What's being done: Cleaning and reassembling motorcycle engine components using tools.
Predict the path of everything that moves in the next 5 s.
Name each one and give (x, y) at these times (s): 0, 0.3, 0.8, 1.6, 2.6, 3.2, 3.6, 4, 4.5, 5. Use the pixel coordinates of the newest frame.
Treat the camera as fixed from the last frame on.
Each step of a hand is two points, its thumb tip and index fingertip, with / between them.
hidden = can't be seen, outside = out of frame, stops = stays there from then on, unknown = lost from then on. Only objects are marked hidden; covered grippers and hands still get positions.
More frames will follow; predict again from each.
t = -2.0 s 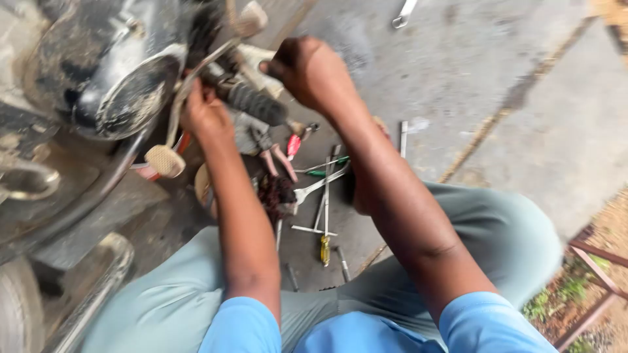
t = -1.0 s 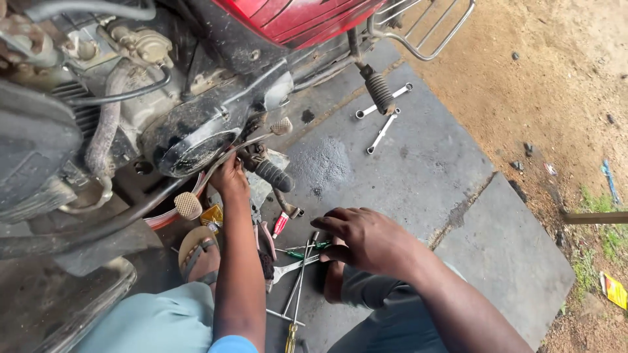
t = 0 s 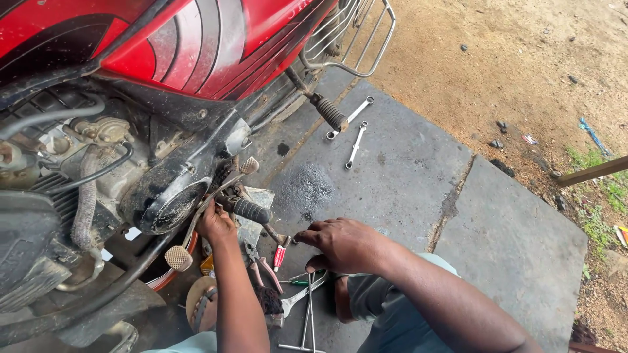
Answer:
left hand: (209, 198)/(207, 196) (209, 199)/(210, 198) (211, 198)/(209, 197) (214, 188)/(207, 188) (196, 185)/(206, 186) (195, 184)/(200, 180) (195, 184)/(201, 180) (198, 183)/(206, 179) (198, 184)/(203, 178) (205, 178)/(207, 180)
right hand: (309, 271)/(298, 233) (308, 271)/(298, 233) (311, 271)/(298, 232) (308, 249)/(293, 220) (311, 242)/(294, 212) stops

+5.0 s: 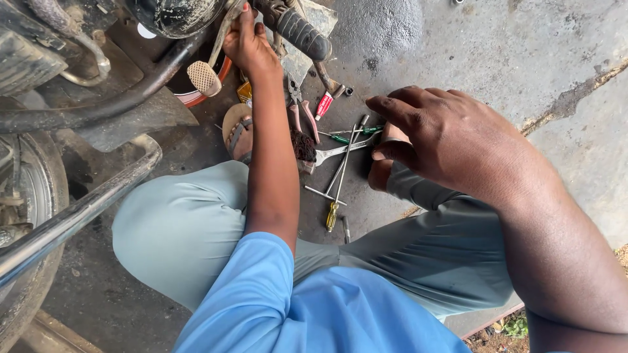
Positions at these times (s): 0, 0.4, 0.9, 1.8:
left hand: (245, 11)/(247, 14) (246, 7)/(251, 12) (251, 7)/(257, 29) (253, 10)/(260, 28)

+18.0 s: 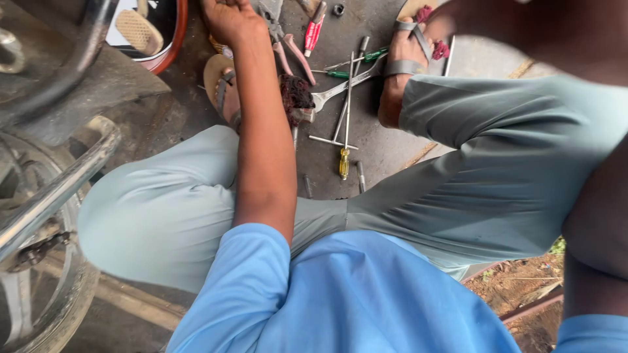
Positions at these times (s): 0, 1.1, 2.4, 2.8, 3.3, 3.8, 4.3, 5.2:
maroon cleaning rag: (436, 39) outside (199, 37) outside outside (152, 27) outside outside
left hand: outside (262, 65)/(300, 46) (222, 76)/(224, 35) (201, 16)/outside (167, 10)/outside outside (11, 2)/outside (179, 27)/outside
right hand: (406, 60)/(425, 19) outside (248, 79)/outside (258, 65)/outside (220, 47)/outside outside outside outside

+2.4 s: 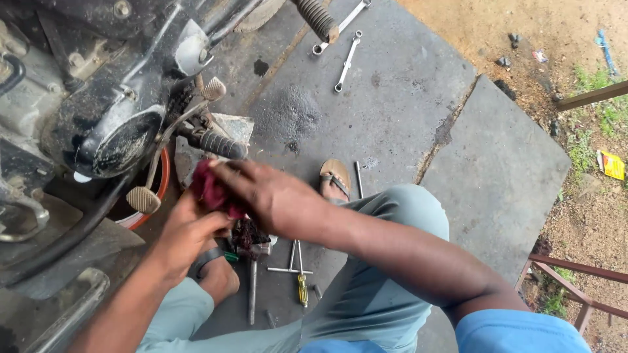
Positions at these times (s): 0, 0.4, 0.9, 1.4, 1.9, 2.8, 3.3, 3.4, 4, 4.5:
maroon cleaning rag: (214, 188) (201, 167) (199, 168) (190, 186) (255, 165) (204, 153) (209, 184) (208, 185) (214, 189) (237, 210)
left hand: (224, 210)/(225, 185) (215, 176)/(210, 159) (202, 176)/(212, 157) (197, 172)/(199, 167) (139, 183)/(249, 157) (200, 183)/(224, 164) (215, 193)/(215, 174) (216, 184)/(212, 187) (219, 194)/(227, 192) (200, 178)/(240, 170)
right hand: (246, 210)/(217, 158) (256, 200)/(240, 153) (232, 193)/(228, 147) (262, 149)/(260, 152) (256, 159)/(245, 135) (213, 161)/(192, 128) (246, 170)/(244, 168) (253, 167)/(251, 167) (245, 178)/(252, 171) (243, 222)/(228, 180)

